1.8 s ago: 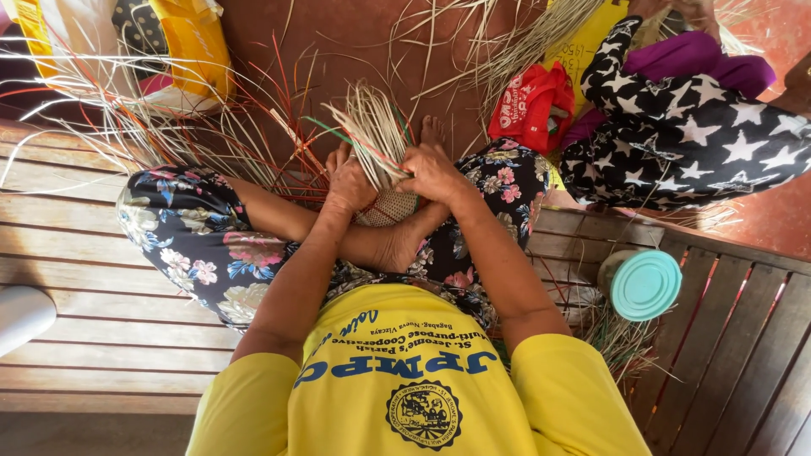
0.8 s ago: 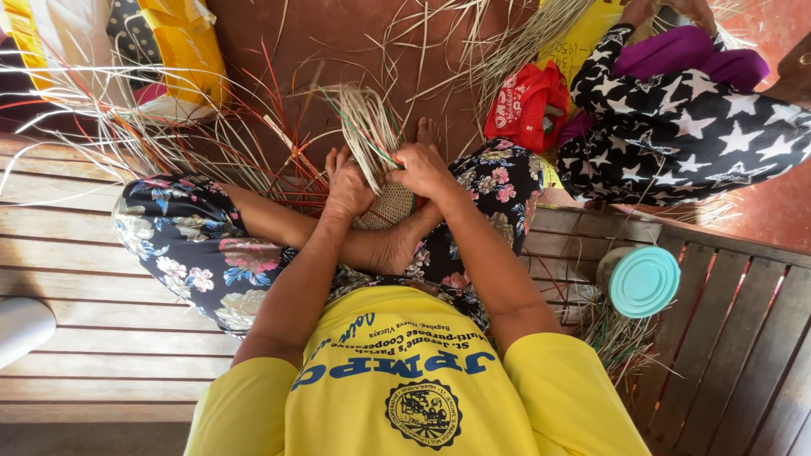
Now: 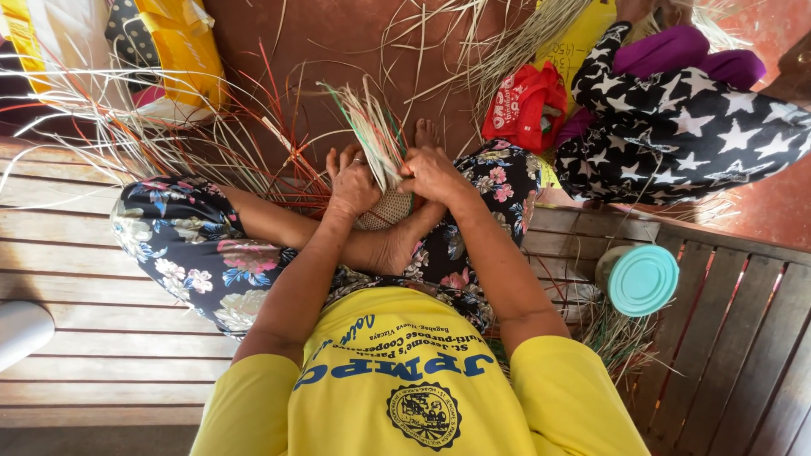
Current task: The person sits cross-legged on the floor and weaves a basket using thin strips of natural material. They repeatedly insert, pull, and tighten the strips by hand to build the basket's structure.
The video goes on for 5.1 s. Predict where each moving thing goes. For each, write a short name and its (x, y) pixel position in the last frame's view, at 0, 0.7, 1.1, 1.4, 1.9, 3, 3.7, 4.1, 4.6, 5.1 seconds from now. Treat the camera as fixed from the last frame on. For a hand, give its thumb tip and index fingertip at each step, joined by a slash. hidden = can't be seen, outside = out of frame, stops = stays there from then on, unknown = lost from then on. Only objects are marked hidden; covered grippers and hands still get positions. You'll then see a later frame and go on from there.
left hand: (384, 178)/(380, 169) (386, 175)/(380, 166) (377, 181)/(375, 184) (379, 183)/(377, 184) (381, 180)/(377, 185) (387, 183)/(379, 186) (389, 179)/(381, 182) (383, 174)/(377, 180) stops
right hand: (395, 193)/(413, 184) (389, 179)/(404, 172) (389, 182)/(404, 174) (396, 181)/(412, 177) (396, 195)/(422, 184) (390, 165)/(398, 162) (393, 170)/(405, 166) (397, 183)/(405, 176) (396, 164)/(404, 163) (404, 179)/(409, 173)

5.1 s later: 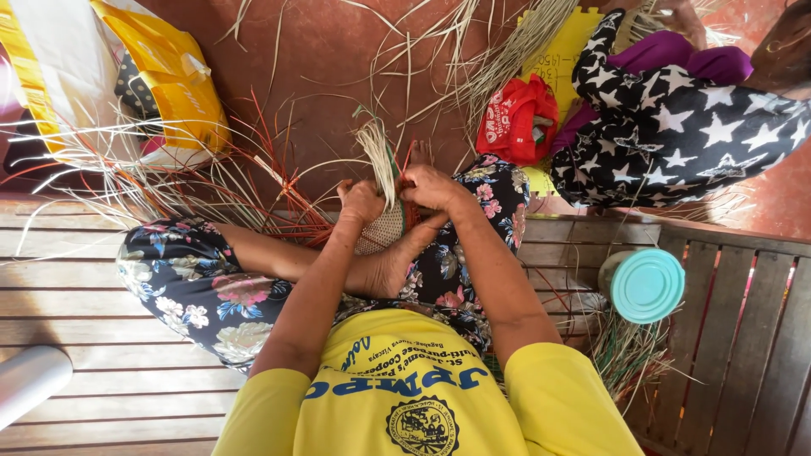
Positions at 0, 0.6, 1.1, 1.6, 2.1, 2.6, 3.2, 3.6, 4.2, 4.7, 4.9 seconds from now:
left hand: (385, 192)/(379, 197) (380, 190)/(381, 196) (388, 195)/(380, 199) (379, 193)/(377, 198) (386, 194)/(377, 198) (378, 191)/(380, 194) (388, 191)/(381, 195) (386, 189)/(381, 194) (389, 190)/(378, 193) (378, 192)/(380, 182) (397, 173)/(386, 164)
right hand: (399, 201)/(403, 194) (393, 201)/(400, 194) (386, 179)/(394, 176) (402, 193)/(412, 191) (393, 186)/(399, 185) (399, 201)/(404, 191) (397, 182)/(396, 174) (404, 195)/(410, 196) (373, 210)/(407, 204) (340, 180)/(344, 189) (363, 193)/(368, 215)

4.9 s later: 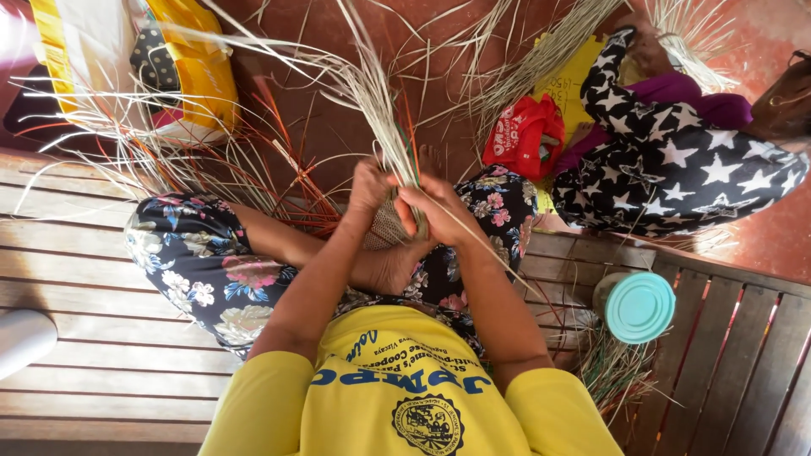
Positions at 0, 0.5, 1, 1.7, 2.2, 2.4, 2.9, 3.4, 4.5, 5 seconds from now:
left hand: (415, 174)/(404, 165) (322, 84)/(287, 71) (332, 120)/(321, 125) (377, 197)/(369, 194) (382, 196)/(374, 195) (383, 198)/(372, 194) (428, 215)/(429, 195) (429, 232)/(429, 213) (421, 193)/(416, 188) (411, 188)/(411, 186)
right hand: (395, 189)/(396, 210) (506, 314)/(502, 302) (512, 355)/(507, 364) (417, 182)/(418, 175) (414, 178)/(414, 175) (412, 179)/(412, 169) (408, 174)/(407, 164) (454, 156)/(451, 158) (416, 169)/(424, 168) (377, 192)/(370, 186)

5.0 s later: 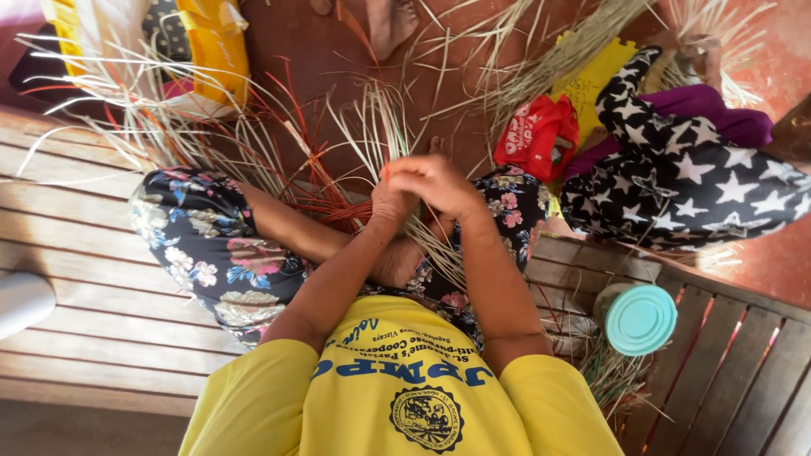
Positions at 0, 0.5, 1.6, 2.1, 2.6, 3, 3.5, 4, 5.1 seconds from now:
left hand: (420, 181)/(420, 179) (413, 165)/(404, 168) (431, 179)/(426, 174) (428, 184)/(421, 177) (431, 189)/(426, 183) (419, 184)/(417, 183) (428, 178)/(424, 175) (425, 189)/(420, 178) (426, 188)/(422, 181)
right hand: (387, 183)/(380, 176) (419, 164)/(429, 164) (411, 160)/(419, 165) (479, 129)/(469, 136) (578, 104)/(588, 96) (394, 161)/(383, 160) (425, 171)/(424, 172) (439, 159)/(438, 162) (479, 133)/(473, 138)

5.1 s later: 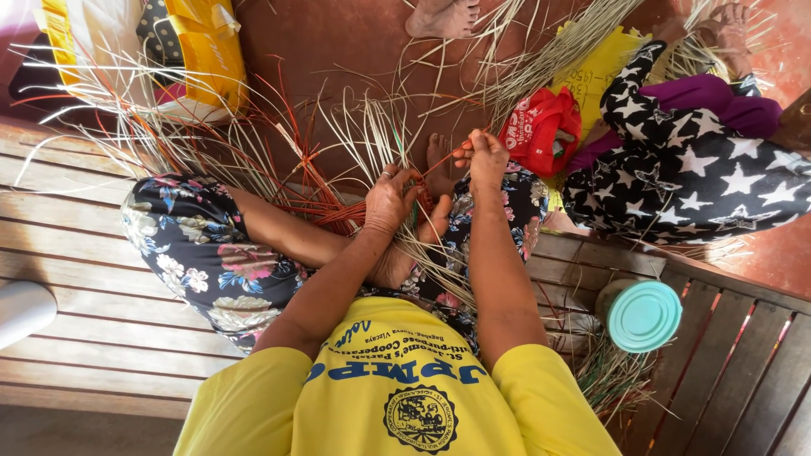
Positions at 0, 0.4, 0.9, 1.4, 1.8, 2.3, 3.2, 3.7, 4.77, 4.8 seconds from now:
left hand: (423, 188)/(419, 180) (424, 188)/(420, 182) (431, 185)/(419, 184) (411, 169)/(400, 173) (422, 186)/(406, 166) (413, 183)/(409, 180) (417, 170)/(418, 184) (369, 196)/(369, 193) (370, 193)/(374, 189) (370, 192)/(375, 188)
right hand: (476, 130)/(470, 135) (479, 127)/(471, 133) (378, 188)/(374, 195) (412, 167)/(415, 169) (513, 132)/(505, 136) (401, 166)/(390, 167) (472, 132)/(469, 131) (416, 165)/(417, 159) (423, 172)/(421, 168) (422, 172)/(421, 167)

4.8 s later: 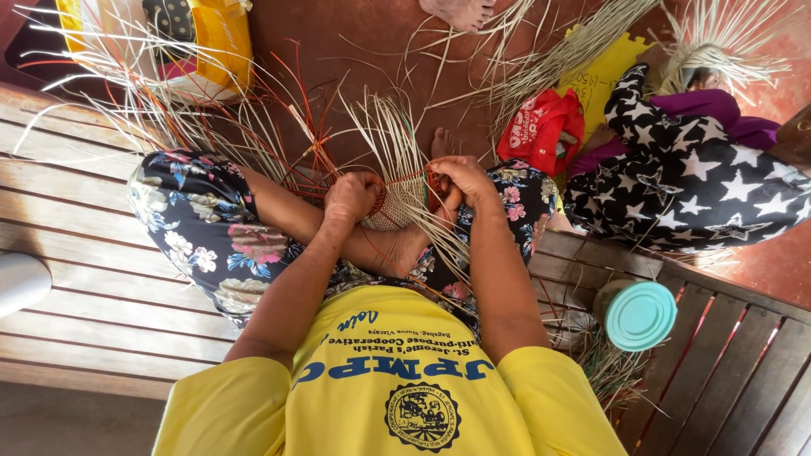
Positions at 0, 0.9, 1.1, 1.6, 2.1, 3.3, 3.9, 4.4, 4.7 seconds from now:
left hand: (377, 186)/(382, 183) (404, 187)/(400, 190) (411, 187)/(405, 182) (403, 164)/(411, 173) (372, 185)/(373, 186) (236, 123)/(232, 112) (178, 201)/(180, 203) (175, 150)/(169, 132) (379, 180)/(375, 163)
right hand: (432, 169)/(429, 163) (426, 164)/(425, 148) (425, 164)/(429, 149) (500, 105)/(533, 86) (414, 158)/(406, 150) (431, 158)/(434, 159) (437, 154)/(438, 156) (439, 193)/(441, 165) (369, 142)/(376, 151)

